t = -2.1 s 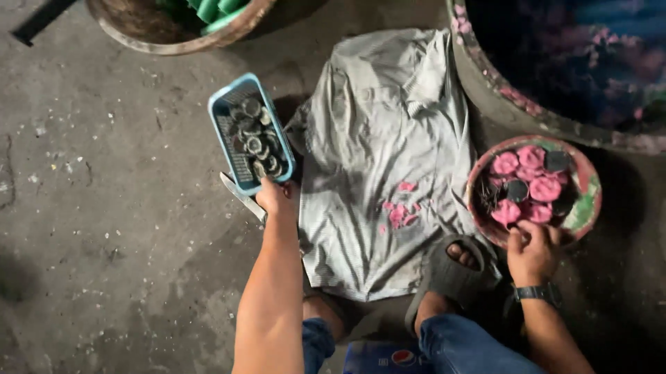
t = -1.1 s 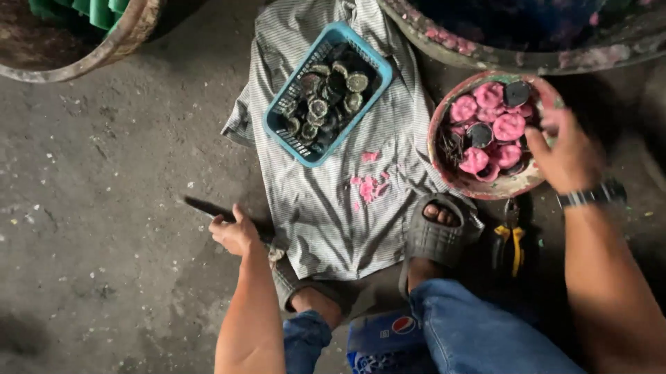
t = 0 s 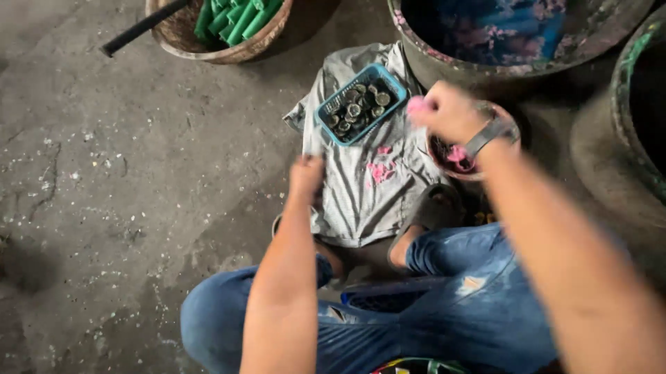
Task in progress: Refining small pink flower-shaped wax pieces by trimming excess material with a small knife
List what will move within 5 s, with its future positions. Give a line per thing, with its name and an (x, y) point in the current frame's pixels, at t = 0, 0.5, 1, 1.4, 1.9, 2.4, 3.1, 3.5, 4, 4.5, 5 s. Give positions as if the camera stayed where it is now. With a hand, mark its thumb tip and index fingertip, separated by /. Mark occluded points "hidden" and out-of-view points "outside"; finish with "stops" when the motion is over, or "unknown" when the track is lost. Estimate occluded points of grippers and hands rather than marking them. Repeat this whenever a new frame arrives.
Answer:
knife with dark handle: (314, 152) (336, 162) (344, 179) (393, 173) (420, 148) (415, 158) (407, 174) (385, 181) (384, 174) (368, 181) (376, 176)
round mold with pink wax: (419, 108) (402, 185) (396, 181) (402, 158) (409, 147) (404, 158) (397, 180) (388, 181) (394, 184) (396, 180) (397, 179)
left hand: (319, 159)/(315, 161) (326, 182)/(319, 181) (338, 184)/(331, 191) (389, 171)/(376, 169) (402, 180)/(395, 185) (397, 185)/(389, 193) (390, 198)/(377, 208) (382, 193)/(374, 210) (379, 190)/(387, 217) (373, 190)/(367, 204) (375, 185)/(366, 201)
right hand: (411, 122)/(425, 115) (392, 190)/(405, 188) (390, 176)/(396, 178) (403, 149)/(402, 165) (441, 126)/(399, 131) (424, 132)/(399, 148) (417, 157)/(399, 173) (389, 164)/(388, 176) (391, 176)/(393, 175) (398, 174)/(398, 166) (394, 175)/(399, 173)

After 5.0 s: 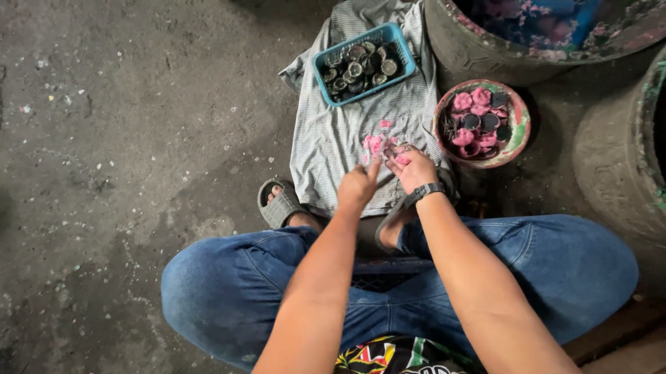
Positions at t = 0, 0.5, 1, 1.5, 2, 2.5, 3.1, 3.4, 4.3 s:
knife with dark handle: (379, 151) (371, 154) (410, 153) (426, 142) (431, 135) (422, 141) (417, 142) (411, 141) (423, 141)
round mold with pink wax: (402, 157) (408, 149) (414, 141) (413, 141) (418, 139) (413, 140) (409, 144) (402, 144) (410, 148)
left hand: (380, 162)/(366, 176) (383, 165)/(368, 177) (394, 169)/(383, 179) (404, 164)/(393, 172) (407, 164)/(395, 171) (406, 162)/(392, 166) (402, 161)/(384, 166) (400, 159)/(381, 167) (402, 166)/(385, 177)
right hand: (399, 152)/(404, 151) (400, 152)/(403, 147) (421, 132)/(411, 140) (439, 125)/(403, 128) (457, 119)/(408, 124) (442, 116)/(413, 127) (434, 122)/(411, 134) (416, 126)/(405, 140) (430, 130)/(406, 130)

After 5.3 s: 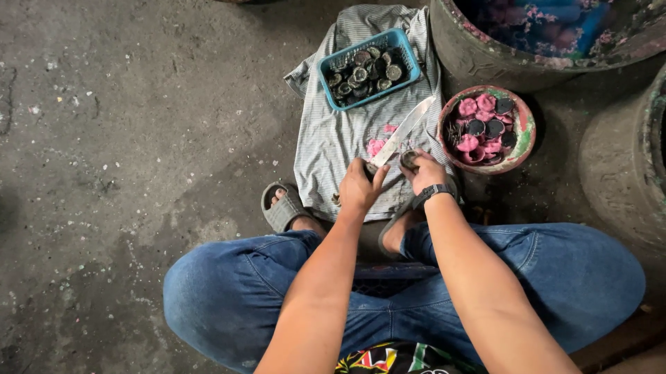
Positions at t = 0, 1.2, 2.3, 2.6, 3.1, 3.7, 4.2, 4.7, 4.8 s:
knife with dark handle: (395, 140) (341, 161) (360, 155) (403, 144) (434, 136) (442, 128) (429, 133) (408, 133) (401, 140)
round mold with pink wax: (410, 160) (394, 87) hidden hidden hidden hidden hidden hidden hidden
round mold with pink wax: (467, 143) (467, 143) (479, 125) (430, 135) (427, 139) (427, 142) (415, 150) (405, 153) (409, 153)
left hand: (387, 168)/(367, 169) (345, 168)/(339, 184) (366, 167)/(357, 184) (388, 170)/(380, 173) (411, 168)/(399, 170) (416, 156)/(404, 157) (407, 160)/(395, 163) (397, 154)/(393, 177) (393, 155)/(392, 180)
right hand: (406, 155)/(411, 152) (409, 98)/(411, 99) (484, 124)/(485, 123) (432, 126)/(432, 127) (442, 118)/(430, 115) (469, 109)/(424, 122) (449, 115)/(415, 133) (406, 139)/(405, 150) (410, 148)/(411, 151)

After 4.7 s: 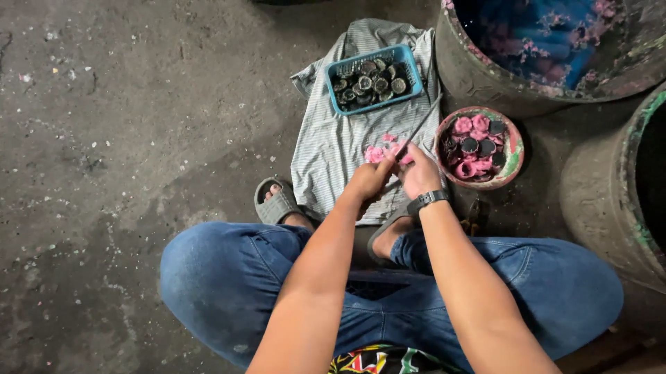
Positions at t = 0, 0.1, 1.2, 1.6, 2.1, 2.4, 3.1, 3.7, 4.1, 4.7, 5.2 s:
knife with dark handle: (410, 138) (402, 144) (372, 159) (384, 145) (384, 151) (406, 141) (434, 146) (429, 148) (426, 155) (411, 142) (412, 155)
round mold with pink wax: (406, 157) (407, 159) (390, 168) (398, 160) (401, 155) (402, 160) (419, 152) (414, 157) (412, 160) (399, 160) (402, 168)
left hand: (398, 156)/(391, 180) (394, 157)/(389, 183) (371, 165)/(361, 182) (375, 166)/(370, 182) (384, 165)/(375, 177) (389, 163)/(380, 177) (411, 167)/(393, 174) (405, 168)/(387, 173) (405, 171)/(386, 176) (392, 160)/(386, 177) (388, 171)/(373, 186)
right hand: (405, 146)/(404, 156) (407, 156)/(407, 159) (390, 169)/(387, 154) (401, 167)/(405, 153) (402, 159)/(410, 151) (396, 161)/(403, 154) (462, 133)/(417, 134) (451, 134)/(417, 145) (446, 140)/(417, 152) (405, 152)/(404, 143) (397, 167)/(398, 157)

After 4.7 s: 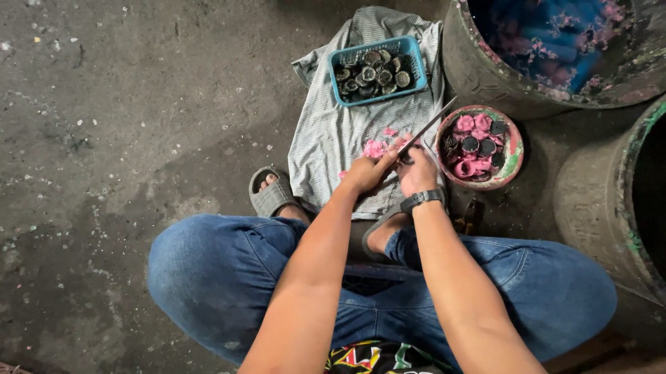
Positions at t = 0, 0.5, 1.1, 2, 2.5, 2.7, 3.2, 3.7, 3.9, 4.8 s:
knife with dark handle: (416, 137) (417, 150) (401, 149) (367, 156) (346, 159) (347, 158) (354, 155) (371, 155) (375, 145) (406, 144)
round mold with pink wax: (405, 155) (406, 162) (409, 156) (407, 172) (380, 92) hidden hidden hidden hidden hidden
round mold with pink wax: (469, 144) (469, 144) (469, 144) (469, 144) (469, 144) (469, 146) (467, 148) (465, 124) (435, 138) (406, 152)
left hand: (397, 154)/(388, 171) (392, 166)/(376, 180) (390, 160)/(375, 177) (373, 167)/(359, 183) (346, 166)/(345, 189) (350, 165)/(347, 186) (359, 162)/(353, 186) (373, 164)/(366, 182) (373, 164)/(376, 185) (391, 163)/(388, 181)
right hand: (409, 147)/(408, 137) (399, 161)/(401, 151) (406, 152)/(413, 144) (406, 167)/(411, 169) (415, 119)/(413, 115) (464, 129)/(463, 124) (463, 152)/(475, 153) (453, 131)/(463, 120) (424, 142)/(430, 133) (417, 137)/(401, 143)

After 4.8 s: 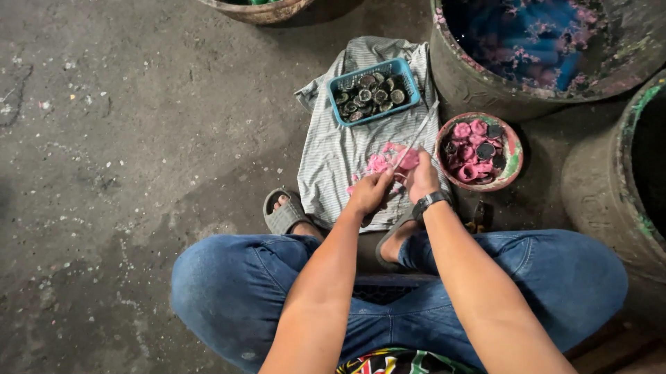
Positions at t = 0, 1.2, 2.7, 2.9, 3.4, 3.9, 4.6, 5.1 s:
knife with dark handle: (406, 152) (418, 163) (392, 164) (397, 160) (426, 159) (430, 157) (409, 153) (394, 159)
round mold with pink wax: (407, 159) (413, 167) (403, 167) (397, 175) (411, 168) (419, 165) (407, 164) (405, 172)
left hand: (394, 170)/(393, 189) (403, 176)/(388, 181) (382, 182)/(377, 202) (385, 179)/(382, 198) (405, 178)/(394, 195) (412, 175)/(395, 185) (402, 162)/(393, 181) (391, 172)/(379, 189)
right hand: (416, 145)/(402, 152) (429, 143)/(413, 156) (400, 173)/(406, 166) (396, 176)/(400, 167) (443, 145)/(413, 155) (448, 141)/(419, 152) (409, 151)/(409, 149) (404, 169)/(407, 159)

